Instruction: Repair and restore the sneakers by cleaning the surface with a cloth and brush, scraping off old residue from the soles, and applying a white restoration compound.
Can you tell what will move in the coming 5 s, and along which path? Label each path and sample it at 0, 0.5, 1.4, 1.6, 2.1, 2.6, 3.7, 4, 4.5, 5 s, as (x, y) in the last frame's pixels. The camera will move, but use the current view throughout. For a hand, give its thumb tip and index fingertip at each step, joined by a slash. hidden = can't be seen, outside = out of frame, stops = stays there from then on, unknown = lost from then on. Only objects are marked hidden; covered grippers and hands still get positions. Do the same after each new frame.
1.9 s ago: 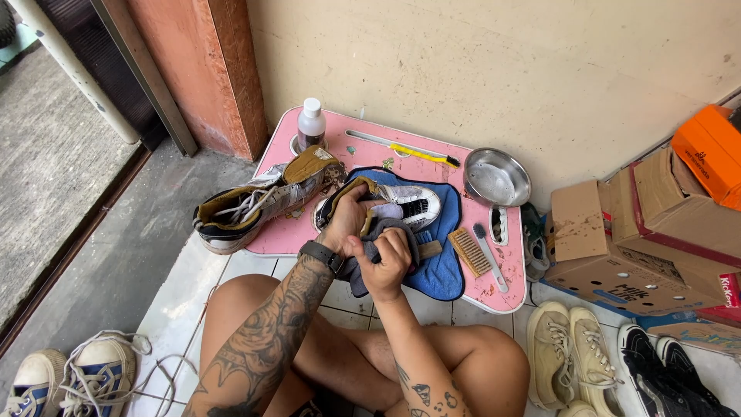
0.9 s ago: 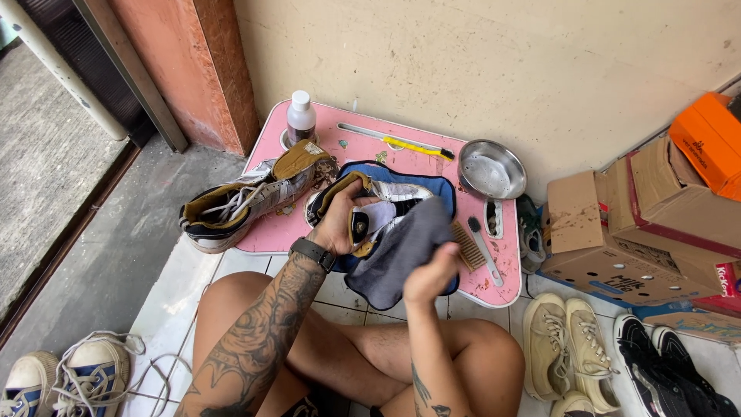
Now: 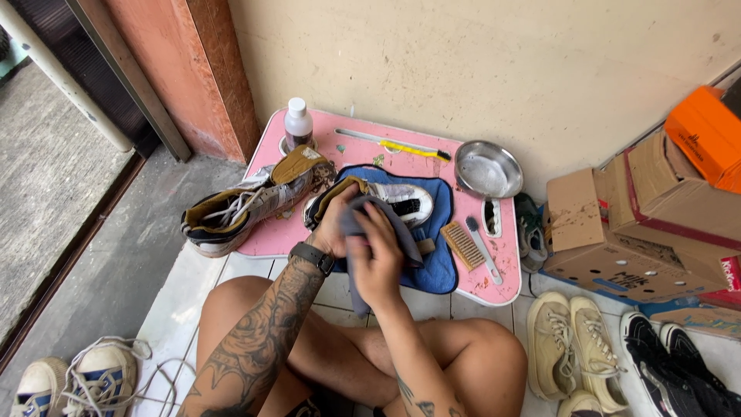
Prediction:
white sneaker with mustard lining, unlaced: (370, 197) (367, 208) (367, 204) (362, 200) (351, 202) (352, 197) (364, 217) (364, 206) stops
grey and magenta cloth: (380, 237) (377, 243) (412, 223) (397, 229) (394, 232) (390, 226) (465, 263) (475, 262) (415, 233) (411, 229)
left hand: (358, 186)/(377, 203) (371, 200)/(371, 211) (361, 178)/(381, 198) (376, 187)/(379, 202) (386, 186)/(388, 205) (351, 193)/(360, 193) (354, 162)/(358, 156) (400, 203)/(371, 165) (387, 157)/(383, 177) (373, 155)/(399, 179)
right hand: (352, 235)/(355, 213) (393, 211)/(392, 203) (376, 219)/(397, 197) (371, 225)/(365, 218) (367, 216)/(364, 207) (356, 233)/(368, 207) (525, 263)/(527, 241) (538, 259)/(530, 240) (415, 180)/(407, 186) (418, 181)/(410, 181)

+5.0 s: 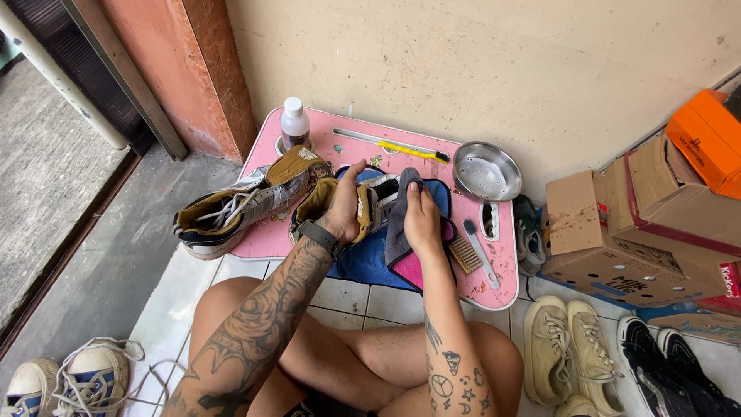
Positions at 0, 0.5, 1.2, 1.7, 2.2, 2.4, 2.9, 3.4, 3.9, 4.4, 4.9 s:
grey and magenta cloth: (406, 232) (410, 231) (410, 229) (406, 232) (406, 231) (408, 228) (463, 262) (346, 369) (349, 375) (257, 322) (259, 345)
left hand: (369, 157)/(395, 182) (372, 154)/(412, 180) (347, 160)/(384, 180) (365, 162)/(382, 183) (350, 163)/(365, 179) (350, 161)/(360, 180) (366, 180)/(358, 212) (304, 322)/(325, 355) (324, 376)/(339, 339) (178, 386)/(161, 363) unknown
right hand: (414, 184)/(407, 183) (418, 190)/(410, 180) (442, 186)/(433, 181) (409, 190)/(410, 184) (404, 189)/(409, 186) (422, 186)/(414, 190) (523, 255)/(511, 252) (386, 351)/(390, 336) (358, 391)/(342, 339) (317, 391)/(335, 373) (324, 405)/(298, 384)

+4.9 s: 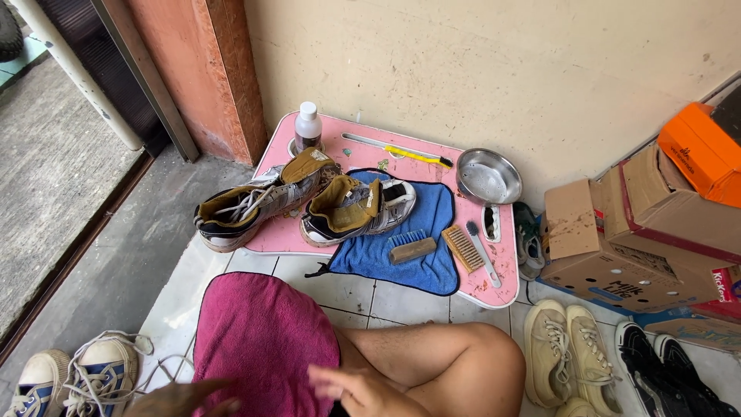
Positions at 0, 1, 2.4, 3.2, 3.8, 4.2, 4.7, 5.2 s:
white sneaker with mustard lining, unlaced: (358, 210) (358, 210) (356, 206) (372, 198) (374, 189) (365, 186) (363, 190) (368, 203)
wooden brush with blue bristles: (411, 247) (411, 247) (411, 247) (418, 212) stops
right hand: (334, 397)/(309, 375) (389, 382)/(385, 322) (401, 279)/(414, 263) (404, 231)/(441, 193) (397, 250)/(385, 220) (382, 251)/(369, 223) (391, 242)/(377, 216) (389, 233)/(389, 231)

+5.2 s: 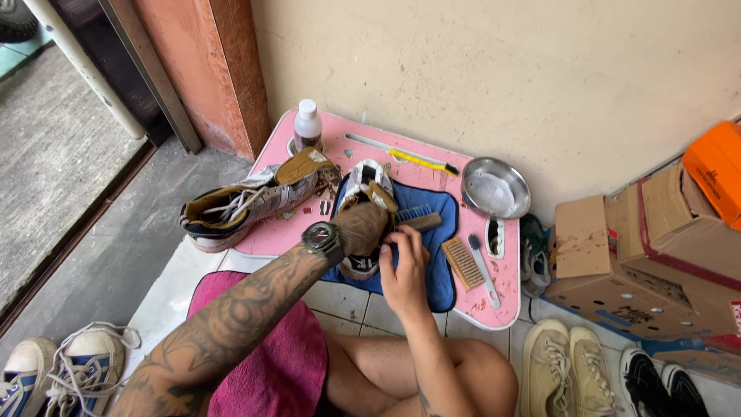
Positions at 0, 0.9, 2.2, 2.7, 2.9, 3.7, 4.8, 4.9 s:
left hand: (381, 197)/(373, 200) (379, 186)/(370, 198) (355, 205)/(353, 193) (352, 201)/(345, 195) (352, 200)/(347, 192) (359, 210)/(355, 198) (156, 250)/(123, 213) (148, 227)/(108, 202)

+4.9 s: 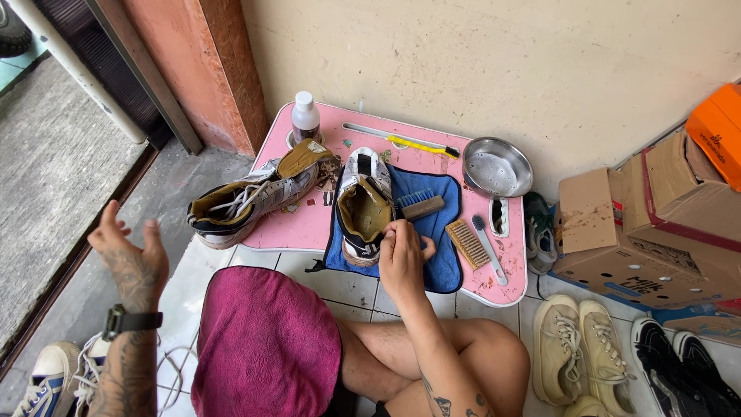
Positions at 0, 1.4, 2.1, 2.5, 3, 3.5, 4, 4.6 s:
left hand: (158, 223)/(118, 201) (380, 220)/(379, 201) (371, 164)/(353, 158) (384, 217)/(367, 209) (392, 210)/(378, 213) (384, 209)/(373, 211) (315, 186)/(318, 199) (197, 223)/(168, 211)
right hand: (392, 237)/(384, 234) (406, 229)/(408, 213) (403, 228)/(402, 220) (407, 224)/(403, 223) stops

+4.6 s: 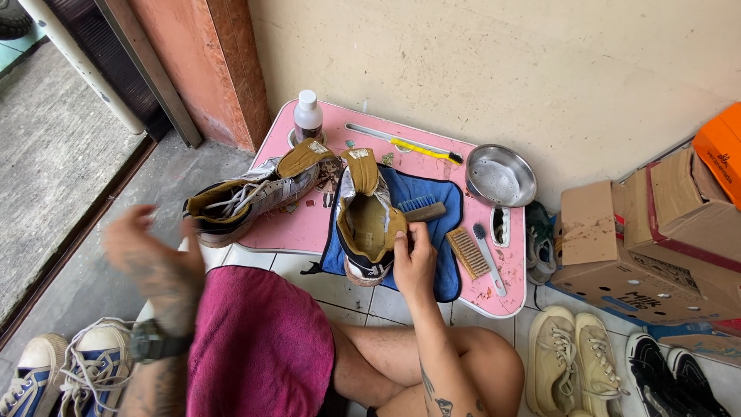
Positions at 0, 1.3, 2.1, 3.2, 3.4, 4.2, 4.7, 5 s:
left hand: (191, 224)/(161, 211) (284, 221)/(285, 220) (374, 226)/(368, 229) (366, 200)/(370, 203) (253, 190)/(255, 195) (356, 217)/(344, 220) (336, 245)/(343, 232) (329, 232)/(356, 228)
right hand: (402, 234)/(401, 235) (402, 234)/(401, 232) (403, 234)/(401, 234) (405, 233)/(403, 234) (404, 233)/(402, 234) (402, 238)/(403, 245) (419, 258)/(415, 249) (416, 271)/(411, 265)

